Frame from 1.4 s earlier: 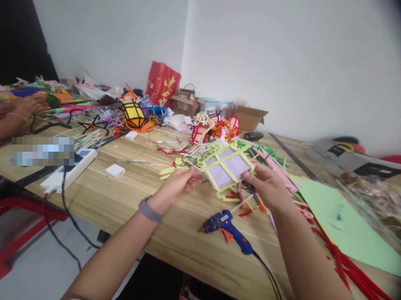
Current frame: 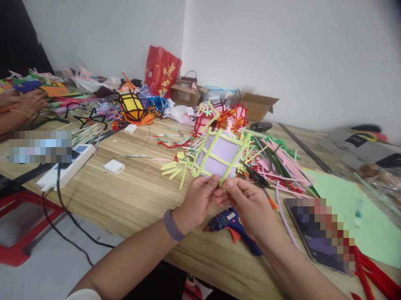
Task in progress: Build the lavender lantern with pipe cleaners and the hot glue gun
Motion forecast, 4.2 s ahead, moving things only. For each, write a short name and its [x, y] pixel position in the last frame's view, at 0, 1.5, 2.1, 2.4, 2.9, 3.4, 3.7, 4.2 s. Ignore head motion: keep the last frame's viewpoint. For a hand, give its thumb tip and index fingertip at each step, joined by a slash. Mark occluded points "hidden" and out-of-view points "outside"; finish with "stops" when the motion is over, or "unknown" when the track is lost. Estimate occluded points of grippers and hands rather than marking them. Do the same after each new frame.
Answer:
lavender paper lantern with light green frame: [221, 157] [215, 152] [218, 155] [230, 167] [241, 169] [201, 141] [182, 129] [196, 136]
blue hot glue gun: [231, 223] [231, 223] [231, 223] [231, 223] [231, 223] [231, 223] [230, 221] [270, 193]
left hand: [222, 175]/[220, 190] [197, 165]/[203, 154] [199, 162]/[209, 151] [205, 165]/[215, 159] [222, 176]/[222, 182] [186, 142]/[187, 144] [164, 133]/[165, 135] [185, 145]/[183, 147]
right hand: [225, 181]/[219, 191] [232, 181]/[227, 178] [239, 187]/[227, 187] [262, 167]/[260, 162] [256, 164]/[251, 167] [249, 227]/[249, 224] [243, 238]/[238, 236] [268, 210]/[258, 208]

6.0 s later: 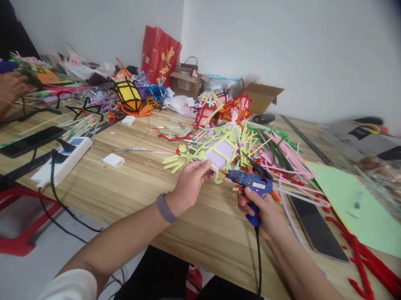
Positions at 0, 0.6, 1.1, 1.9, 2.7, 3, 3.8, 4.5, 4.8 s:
lavender paper lantern with light green frame: [220, 153] [221, 154] [221, 154] [221, 154] [179, 122] [176, 122] [206, 144] [223, 173] [219, 181]
blue hot glue gun: [253, 187] [253, 187] [253, 188] [253, 189] [234, 226] stops
short light green pipe cleaner piece: hidden hidden hidden hidden hidden hidden [242, 157] [229, 180] [228, 178]
left hand: [215, 160]/[214, 166] [216, 161]/[214, 165] [216, 161]/[214, 165] [215, 160]/[213, 164] [162, 131]/[164, 125] [159, 131]/[162, 125] [186, 139]/[194, 136] [214, 164]/[208, 164] [214, 167]/[214, 165]
right hand: [243, 187]/[238, 194] [242, 188]/[244, 202] [241, 188]/[245, 204] [239, 189]/[244, 206] [229, 233]/[235, 244] [228, 213]/[246, 221] [243, 163]/[242, 161] [238, 182]/[236, 182] [236, 180]/[234, 181]

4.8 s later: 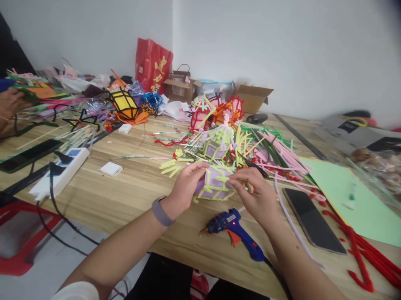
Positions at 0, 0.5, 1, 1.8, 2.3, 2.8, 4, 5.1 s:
left hand: [208, 170]/[209, 167] [216, 179]/[214, 168] [218, 180]/[216, 170] [220, 182]/[216, 172] [221, 182]/[217, 172] [219, 178]/[218, 176] [217, 176]/[214, 172] [217, 176]/[212, 173]

